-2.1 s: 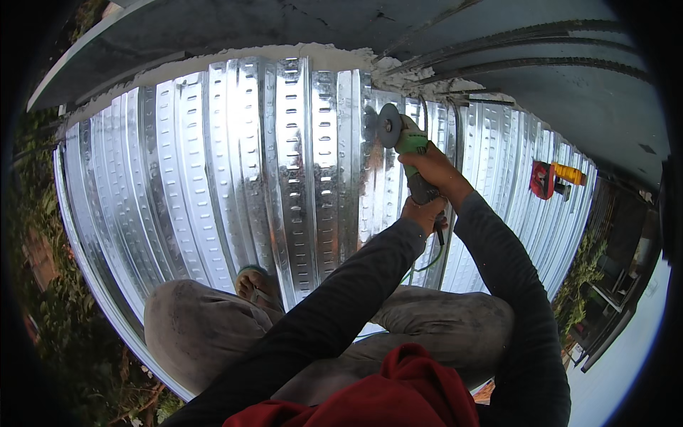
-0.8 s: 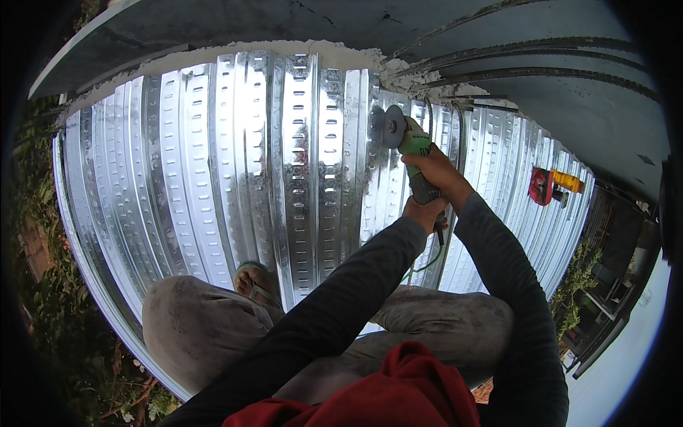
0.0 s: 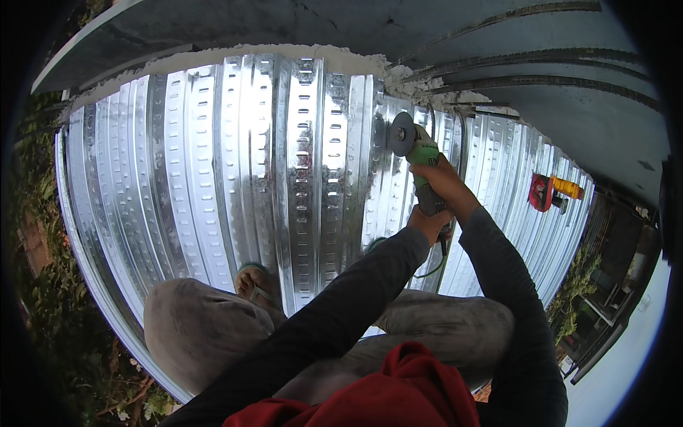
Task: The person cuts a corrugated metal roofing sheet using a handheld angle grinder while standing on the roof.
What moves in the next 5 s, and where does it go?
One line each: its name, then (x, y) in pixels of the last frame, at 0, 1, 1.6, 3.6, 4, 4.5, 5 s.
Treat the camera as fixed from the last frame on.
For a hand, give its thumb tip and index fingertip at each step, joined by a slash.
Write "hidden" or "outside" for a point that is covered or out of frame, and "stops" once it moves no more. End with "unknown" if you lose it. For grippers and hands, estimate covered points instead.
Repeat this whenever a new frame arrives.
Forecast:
green corded angle grinder: (423, 158) (423, 112) stops
left hand: (455, 211)/(448, 208) (402, 266)/(400, 247) (229, 288)/(224, 265) (231, 271)/(226, 250) (231, 271)/(227, 251) unknown
right hand: (413, 166)/(419, 158) (440, 131)/(428, 105) (438, 136)/(426, 106) stops

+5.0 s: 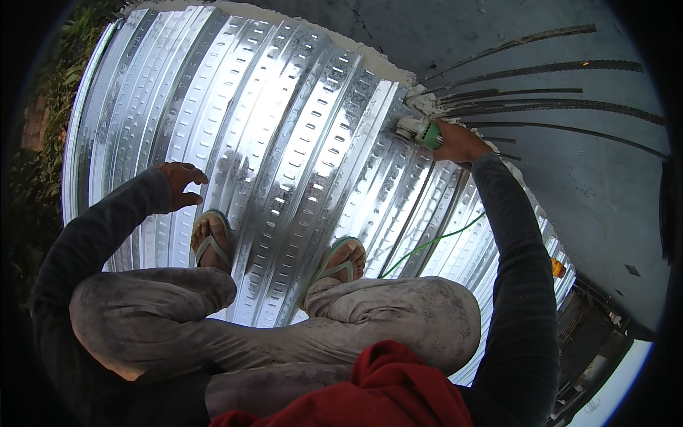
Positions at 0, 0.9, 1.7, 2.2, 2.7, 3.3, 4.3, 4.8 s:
green corded angle grinder: (431, 135) (429, 134) (438, 166) (428, 159) (428, 158) (428, 155) stops
left hand: (198, 201)/(202, 182) (200, 199)/(204, 180) (212, 191)/(217, 173) (208, 198)/(213, 180) (212, 197)/(216, 180) stops
right hand: (438, 158)/(436, 126) (438, 156)/(436, 128) (427, 177)/(433, 167) (421, 172)/(426, 162) (421, 172)/(427, 161) (421, 171)/(428, 158) (420, 166)/(426, 155) (420, 166)/(428, 151)

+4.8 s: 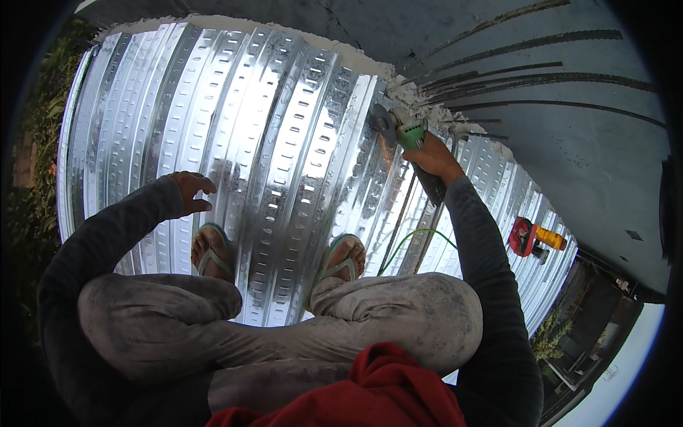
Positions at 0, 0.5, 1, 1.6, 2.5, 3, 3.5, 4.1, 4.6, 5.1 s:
green corded angle grinder: (412, 141) (412, 142) (413, 142) (412, 144) (413, 148) (442, 161) (391, 171) (388, 161) stops
left hand: (209, 208)/(211, 192) (209, 208)/(211, 191) (209, 209)/(211, 191) (209, 210)/(211, 193) (209, 210)/(211, 192) (230, 188)/(237, 166) (375, 218)/(349, 208) (377, 208)/(367, 210) stops
right hand: (408, 156)/(414, 140) (408, 158)/(417, 140) (408, 158)/(417, 141) (407, 160)/(416, 144) (408, 164)/(415, 149) (430, 170)/(434, 160) (385, 163)/(379, 170) (382, 153)/(376, 164) stops

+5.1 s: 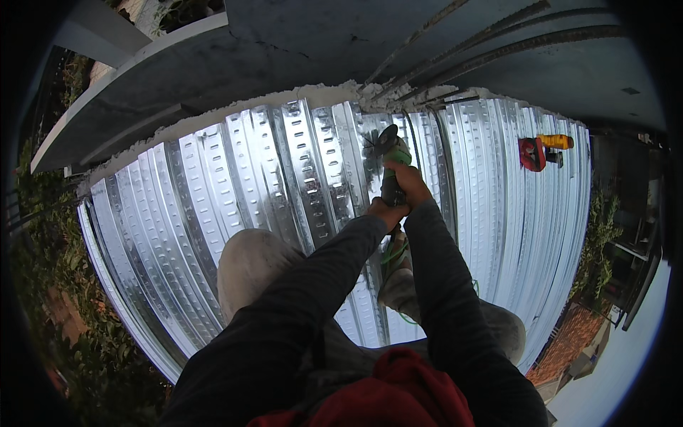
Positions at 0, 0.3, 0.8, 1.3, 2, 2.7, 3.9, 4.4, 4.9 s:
green corded angle grinder: (394, 163) (394, 163) (395, 162) (394, 163) (393, 166) (398, 168) (416, 145) (406, 143) (406, 143)
left hand: (404, 210)/(397, 212) (402, 211)/(396, 213) (406, 209)/(399, 212) (405, 207)/(398, 211) (403, 210)/(396, 213) (405, 214)/(396, 216) (275, 256)/(271, 240) (287, 277)/(282, 265) (283, 276)/(279, 264)
right hand: (386, 163)/(385, 169) (385, 163)/(385, 169) (387, 162)/(384, 167) (384, 163)/(383, 167) (382, 164)/(381, 170) (392, 165)/(391, 171) (412, 158)/(411, 147) (402, 156)/(404, 145) (403, 154)/(406, 145)

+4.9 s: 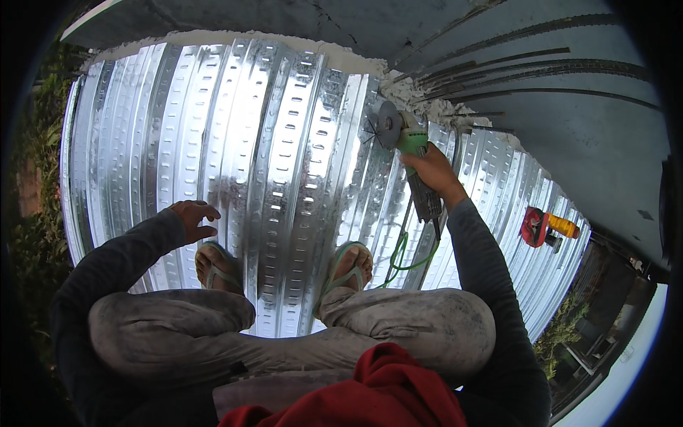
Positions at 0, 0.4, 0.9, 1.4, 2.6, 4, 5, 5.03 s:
green corded angle grinder: (413, 147) (411, 148) (410, 147) (410, 148) (420, 163) (411, 167) (419, 163) (421, 162)
right hand: (404, 157)/(412, 151) (402, 159)/(409, 151) (401, 158)/(412, 149) (401, 160)/(411, 152) (410, 172)/(417, 164) (403, 179)/(413, 170) (406, 173)/(413, 163) (409, 171)/(415, 162)

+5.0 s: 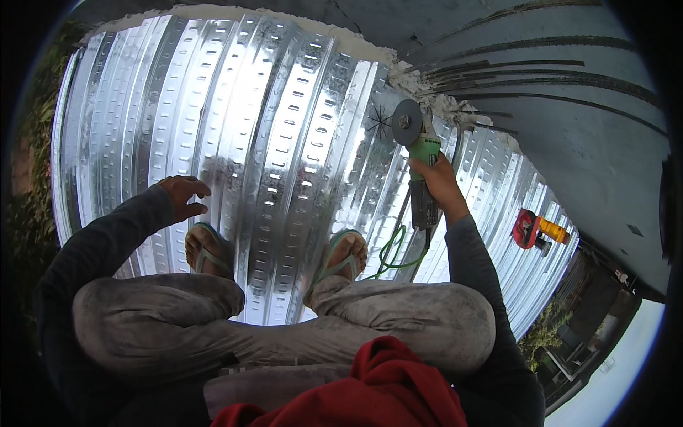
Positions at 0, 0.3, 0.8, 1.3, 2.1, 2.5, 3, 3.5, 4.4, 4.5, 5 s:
green corded angle grinder: (424, 155) (437, 152) (427, 133) stops
left hand: (203, 211)/(206, 194) (251, 212)/(258, 194) (265, 240)/(269, 223) (172, 247)/(174, 226) (175, 230)/(176, 210) stops
right hand: (412, 162)/(417, 154) (428, 165)/(440, 152) (429, 152)/(438, 122) stops

